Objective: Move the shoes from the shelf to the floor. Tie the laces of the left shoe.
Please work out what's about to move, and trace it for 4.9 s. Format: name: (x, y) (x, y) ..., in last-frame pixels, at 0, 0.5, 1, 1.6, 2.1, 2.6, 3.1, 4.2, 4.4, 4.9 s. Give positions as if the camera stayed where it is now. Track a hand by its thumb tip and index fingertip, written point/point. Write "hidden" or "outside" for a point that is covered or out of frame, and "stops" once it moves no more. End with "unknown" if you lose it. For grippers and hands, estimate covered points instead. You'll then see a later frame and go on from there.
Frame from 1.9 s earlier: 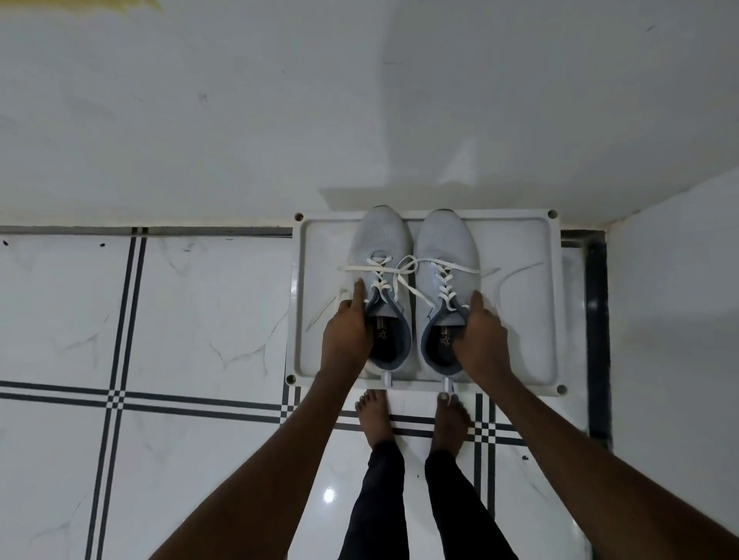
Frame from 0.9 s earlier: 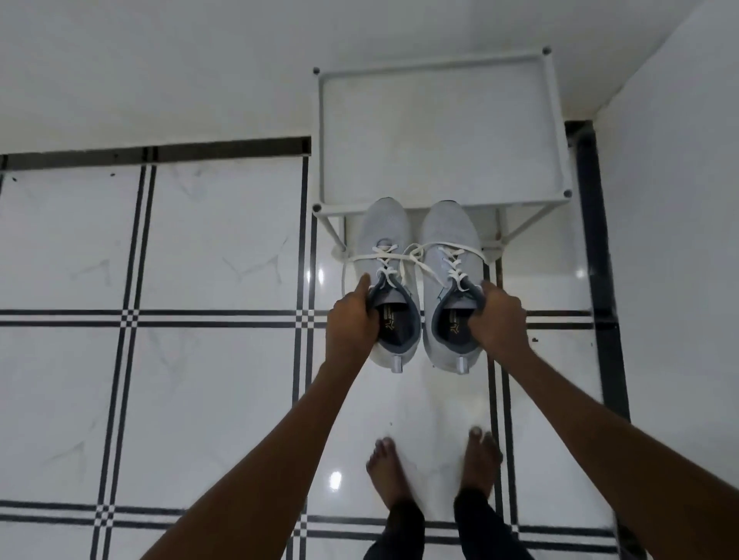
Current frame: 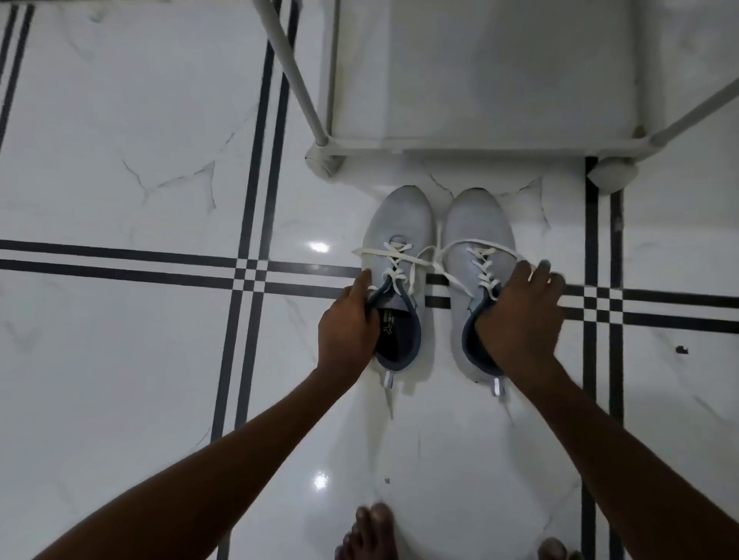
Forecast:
grey sneaker with white laces: (398, 281) (350, 274) (344, 282) (348, 280) (346, 278) (338, 285) (337, 286) (340, 285) (339, 286) (348, 276)
grey sneaker with white laces: (480, 283) (443, 310) stops
left hand: (373, 305)/(366, 269) (336, 291)/(324, 268) (313, 262)/(311, 276) (301, 283)/(310, 290) (312, 262)/(316, 300) (326, 226)/(339, 227) (310, 207)/(318, 233) (325, 229)/(325, 225) (332, 229)/(330, 225) (271, 283)/(276, 295)
right hand: (490, 306)/(523, 277) (356, 267)/(347, 261) (406, 207)/(398, 207) (392, 276)/(388, 277) (380, 250)/(386, 285) (345, 180)/(334, 190) (337, 220)/(337, 236) (339, 224)/(337, 235) (344, 222)/(335, 225) (436, 227)/(415, 230)

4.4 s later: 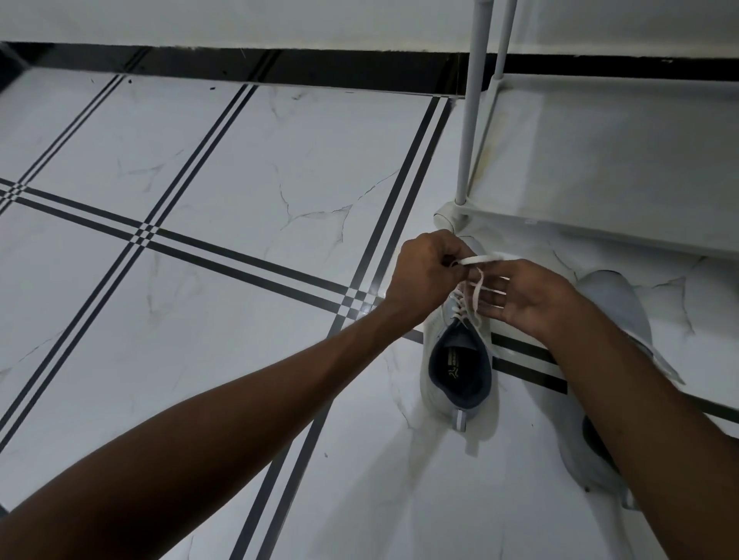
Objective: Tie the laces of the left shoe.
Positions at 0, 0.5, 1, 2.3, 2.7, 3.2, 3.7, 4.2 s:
left hand: (469, 271)/(469, 267) (383, 314)/(381, 328) (446, 323)/(443, 319) (453, 273)/(457, 285) (448, 287)/(457, 275) (467, 289)/(469, 296) (457, 287)/(461, 286) (462, 301)/(462, 301)
right hand: (479, 269)/(469, 270) (566, 299)/(539, 299) (480, 326)/(478, 324) (480, 289)/(475, 292) (470, 289)/(458, 274) (471, 294)/(458, 280) (472, 301)/(468, 292) (477, 293)/(466, 295)

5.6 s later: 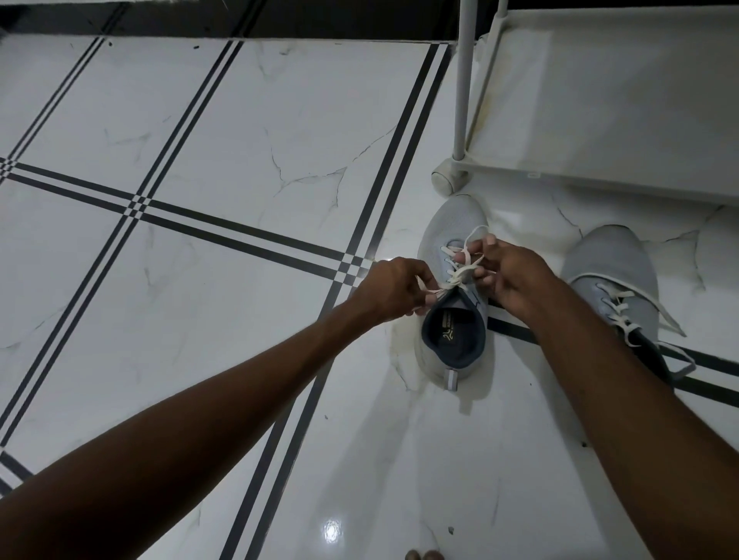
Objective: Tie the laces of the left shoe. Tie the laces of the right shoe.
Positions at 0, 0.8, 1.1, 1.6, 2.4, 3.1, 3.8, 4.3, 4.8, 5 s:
grey sneaker with white laces: (619, 323) (619, 323) (619, 323) (619, 323) (642, 336) (630, 334) (656, 337) (658, 337) (646, 338) (654, 341)
left hand: (435, 294)/(428, 291) (403, 312)/(412, 323) (404, 319)/(409, 330) (452, 256)/(434, 253) (586, 332)/(585, 338) (557, 285)/(519, 322) (634, 283)/(629, 257) (671, 278)/(658, 290) (628, 283)/(647, 279) (639, 290)/(662, 279)
right hand: (484, 237)/(468, 250) (471, 267)/(467, 255) (469, 271)/(461, 256) (495, 240)/(489, 241) (664, 355)/(662, 348) (679, 328)/(679, 366) (703, 263)/(685, 263) (673, 259)/(657, 282) (639, 304)/(626, 316) (641, 299)/(633, 305)

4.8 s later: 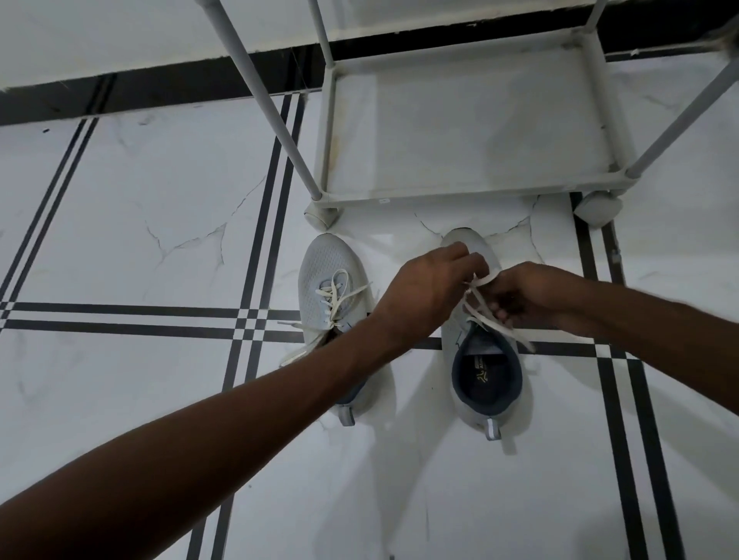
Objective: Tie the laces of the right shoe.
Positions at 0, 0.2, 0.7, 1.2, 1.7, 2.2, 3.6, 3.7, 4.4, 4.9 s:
left hand: (462, 281)/(475, 274) (470, 285)/(483, 273) (471, 284)/(478, 263) (413, 322)/(394, 308) (458, 330)/(458, 321) (418, 331)/(430, 332) (462, 302)/(471, 289) (460, 308)/(465, 294) (471, 310)/(472, 314) (464, 305)/(456, 302)
right hand: (481, 295)/(474, 308) (481, 291)/(473, 299) (475, 280)/(465, 279) (572, 267)/(566, 267) (497, 323)/(484, 310) (545, 338)/(529, 333) (481, 304)/(467, 288) (475, 305)/(464, 290) (478, 316)/(483, 305) (474, 317)/(459, 309)

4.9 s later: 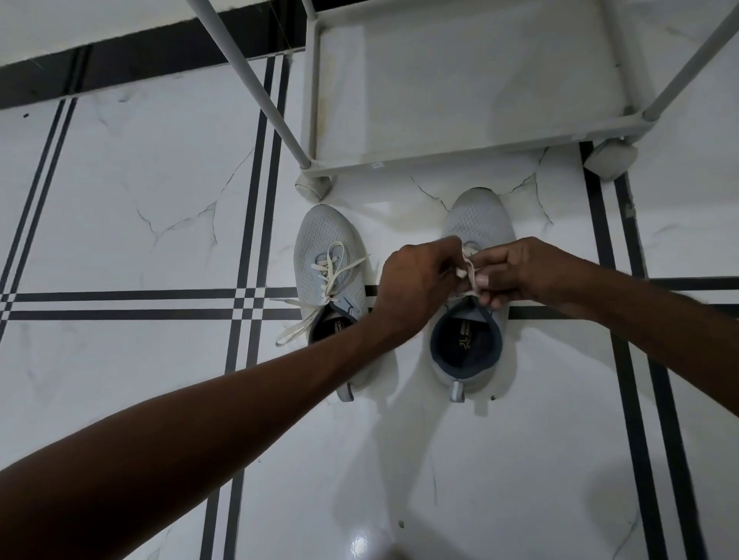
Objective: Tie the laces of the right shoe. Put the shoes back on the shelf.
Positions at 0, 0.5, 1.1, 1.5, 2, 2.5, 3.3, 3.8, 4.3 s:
grey sneaker with white laces: (331, 294) (331, 294) (331, 294) (331, 294) (331, 294) (331, 294) (333, 296) (384, 296) (353, 266)
grey sneaker with white laces: (471, 290) (474, 290) (478, 291) (480, 293) (487, 290) (488, 289) (486, 293) (460, 296) (508, 272)
left hand: (464, 270)/(456, 268) (427, 311)/(412, 313) (453, 316)/(437, 308) (450, 299)/(442, 305) (436, 328)/(442, 336) (470, 336)/(462, 343) (340, 332)/(304, 277) (376, 338)/(358, 291) (345, 344)/(322, 245)
right hand: (476, 282)/(460, 275) (498, 277)/(503, 276) (492, 246)/(471, 256) (490, 245)/(485, 261) (494, 238)/(492, 253) (483, 249)/(482, 253) (480, 310)/(512, 269) (468, 332)/(483, 295) (540, 335)/(536, 255)

